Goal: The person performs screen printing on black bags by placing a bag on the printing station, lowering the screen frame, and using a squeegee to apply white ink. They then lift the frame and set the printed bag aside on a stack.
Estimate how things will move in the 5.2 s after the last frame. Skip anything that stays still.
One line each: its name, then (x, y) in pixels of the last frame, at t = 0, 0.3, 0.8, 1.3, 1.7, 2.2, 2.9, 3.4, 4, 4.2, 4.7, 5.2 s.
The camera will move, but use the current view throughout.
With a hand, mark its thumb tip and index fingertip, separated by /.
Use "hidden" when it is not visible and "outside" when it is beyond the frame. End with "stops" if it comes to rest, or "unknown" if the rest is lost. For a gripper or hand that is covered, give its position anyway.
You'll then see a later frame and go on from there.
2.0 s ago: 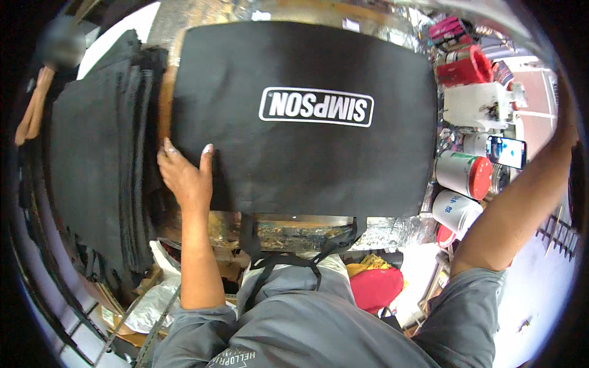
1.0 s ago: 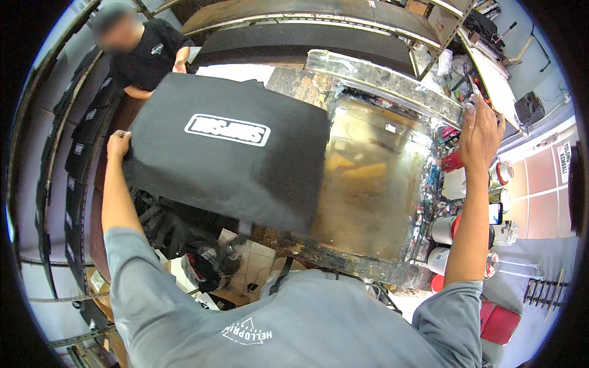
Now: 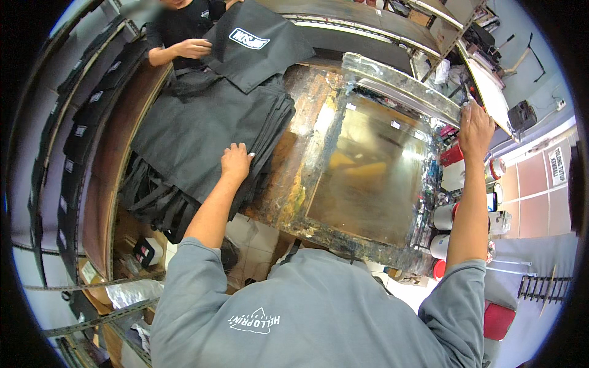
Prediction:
black tote bag: (198, 133) (198, 133) (198, 133) (278, 132) (340, 163) (361, 164) (354, 169) (361, 168) (368, 173) stops
screen printing frame: (403, 90) (397, 95) (389, 91) (394, 75) (381, 74) (383, 70) (400, 79) (389, 72) (381, 67) stops
left hand: (252, 156)/(241, 148) (250, 159)/(241, 150) (243, 150)/(242, 150) (329, 159)/(327, 155) (409, 187)/(406, 187) (405, 175)/(400, 161) (276, 146)/(281, 126) (336, 142)/(336, 125) (387, 157)/(386, 130) (387, 152)/(386, 126) (387, 137)/(382, 131) (388, 134)/(381, 129)
right hand: (467, 107)/(471, 99) (465, 110)/(472, 103) (463, 107)/(469, 103) (466, 89)/(470, 90) (464, 87)/(469, 88) (469, 82)/(473, 89) (471, 87)/(473, 88) (468, 87)/(472, 88) (469, 75)/(471, 83) (469, 73)/(471, 82) stops

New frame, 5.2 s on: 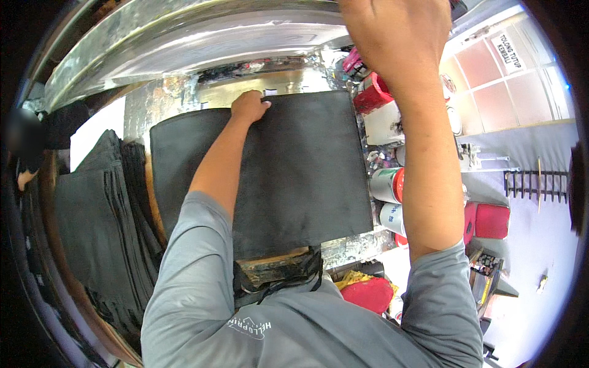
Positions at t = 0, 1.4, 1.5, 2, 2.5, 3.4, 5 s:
black tote bag: (267, 173) (257, 285) stops
screen printing frame: (202, 41) (251, 137) (249, 145) (255, 154) (252, 149) (252, 149) (251, 156)
wooden squeegee: hidden (221, 82) (221, 82) (228, 74) (230, 93) (236, 93) (251, 247)
left hand: (270, 105)/(260, 102) (136, 255)/(182, 211) (159, 248)/(201, 220) (193, 237)/(223, 232) (220, 240)/(221, 248) (226, 102)/(206, 100) (206, 238)/(187, 224)
right hand: outside (321, 197)/(340, 165) (313, 196)/(326, 164) (255, 73)/(253, 48) (271, 96)/(264, 90) (274, 97)/(272, 84) (286, 221)/(289, 203)

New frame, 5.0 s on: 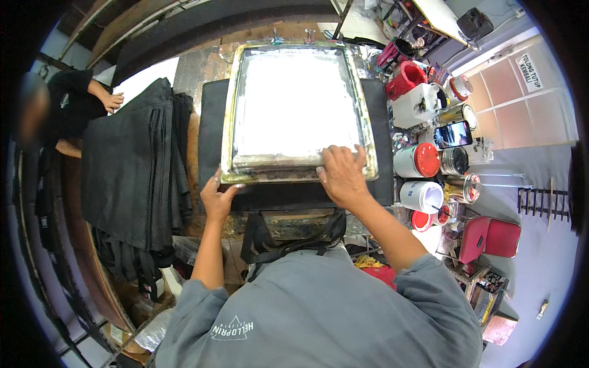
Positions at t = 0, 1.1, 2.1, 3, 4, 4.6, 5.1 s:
black tote bag: (281, 197) (277, 149) (102, 155) (102, 155) hidden hidden hidden
screen printing frame: (296, 110) (297, 45) (289, 89) (295, 117) (297, 114) (295, 116) (293, 88)
wooden squeegee: (294, 162) (290, 18) (293, 73) (291, 99) (297, 151) (295, 159) (290, 81)
left hand: (238, 182)/(223, 166) (156, 125)/(155, 130) (179, 146)/(230, 121) (219, 175)/(252, 182) (277, 161)/(261, 150) (245, 193)/(226, 172) (224, 134)/(183, 116)
right hand: (320, 169)/(325, 153) (320, 17)/(353, 13) (322, 80)/(345, 68) (317, 113)/(319, 100) (324, 153)/(321, 149) (315, 177)/(321, 159) (316, 91)/(348, 78)

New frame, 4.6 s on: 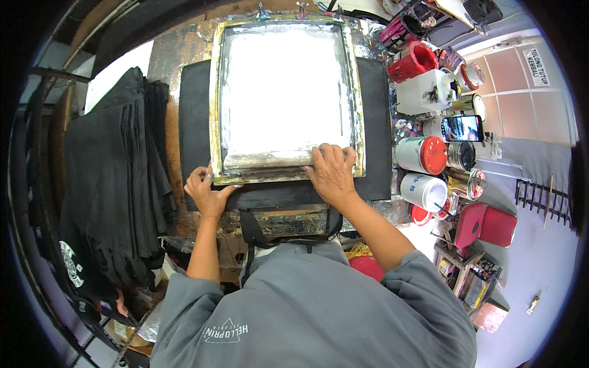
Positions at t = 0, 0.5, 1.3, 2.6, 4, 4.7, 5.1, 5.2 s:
black tote bag: (281, 195) (281, 195) (269, 144) (135, 134) hidden hidden hidden hidden
screen printing frame: (285, 99) (280, 73) (278, 30) (311, 86) (291, 77) (290, 79) stops
wooden squeegee: (285, 160) (278, 71) outside (310, 124) (296, 145) stops
left hand: (232, 187)/(210, 166) (198, 136)/(147, 119) (148, 151)/(143, 152) (265, 161)/(267, 101) (279, 172)/(266, 142) (265, 161)/(270, 141) stops
right hand: (308, 170)/(315, 151) (312, 82)/(355, 63) outside (307, 207)/(313, 182) (315, 158)/(310, 151) stops

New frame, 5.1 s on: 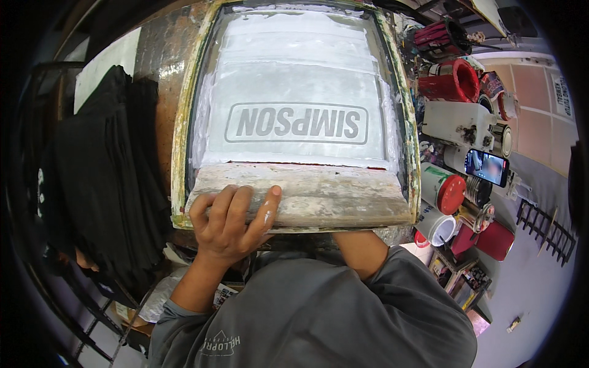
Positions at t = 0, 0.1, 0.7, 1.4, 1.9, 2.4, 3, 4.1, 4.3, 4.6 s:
black tote bag: (87, 175) (87, 175) (87, 175) (87, 175) (87, 175) (87, 175) (87, 175) (130, 180) (201, 139) (266, 139)
screen printing frame: (296, 110) (297, 111) (294, 110) (292, 111) (302, 115) (304, 114) (323, 43) outside outside outside
wooden squeegee: (299, 195) (299, 195) (298, 194) (297, 195) (304, 195) (307, 185) (264, 63) hidden hidden hidden
left hand: (263, 211)/(274, 191) (263, 209)/(276, 191) (265, 205)/(277, 191) (266, 205)/(278, 191) (287, 226)/(271, 181) (272, 212)/(276, 174) (192, 213)/(93, 211) (194, 169)/(191, 158) (320, 139)/(316, 136) (392, 139)/(388, 132)
right hand: (318, 172)/(315, 162) (318, 173)/(315, 163) (315, 173)/(313, 163) (310, 171)/(309, 161) (337, 214)/(339, 199) (401, 248)/(386, 235) (280, 85)/(378, 45) unknown

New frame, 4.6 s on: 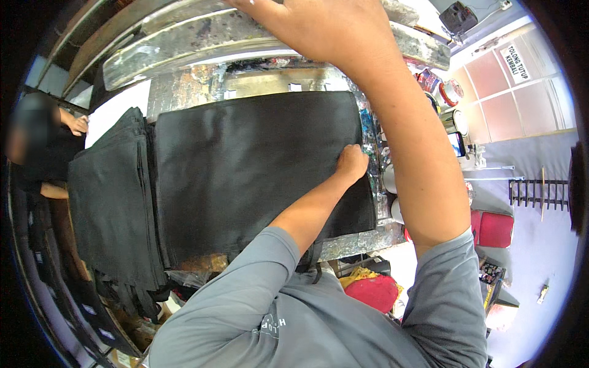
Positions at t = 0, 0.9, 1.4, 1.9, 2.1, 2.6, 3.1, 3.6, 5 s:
black tote bag: (260, 173) (277, 167) (280, 226) (280, 226) (280, 226) (280, 226) (280, 226) (280, 226) (280, 177)
screen printing frame: (258, 46) (258, 33) (263, 40) (276, 136) (279, 136) (279, 138) (279, 138) (279, 138) (280, 92)
wooden squeegee: (248, 9) hidden hidden (286, 152) (288, 179) (277, 116) (280, 120) (282, 179) (288, 53)
left hand: (362, 154)/(359, 151) (310, 133)/(286, 98) (258, 124)/(235, 88) (192, 214)/(231, 203) (201, 212)/(235, 205) (230, 200)/(230, 214) (262, 128)/(247, 118) (263, 188)/(249, 173) (174, 174)/(167, 179)
right hand: outside/(303, 4) outside outside/(301, 7) (295, 165)/(294, 142) (298, 185)/(293, 167) (285, 128)/(282, 110) (306, 124)/(306, 117) (312, 176)/(310, 173) (308, 45)/(349, 46)

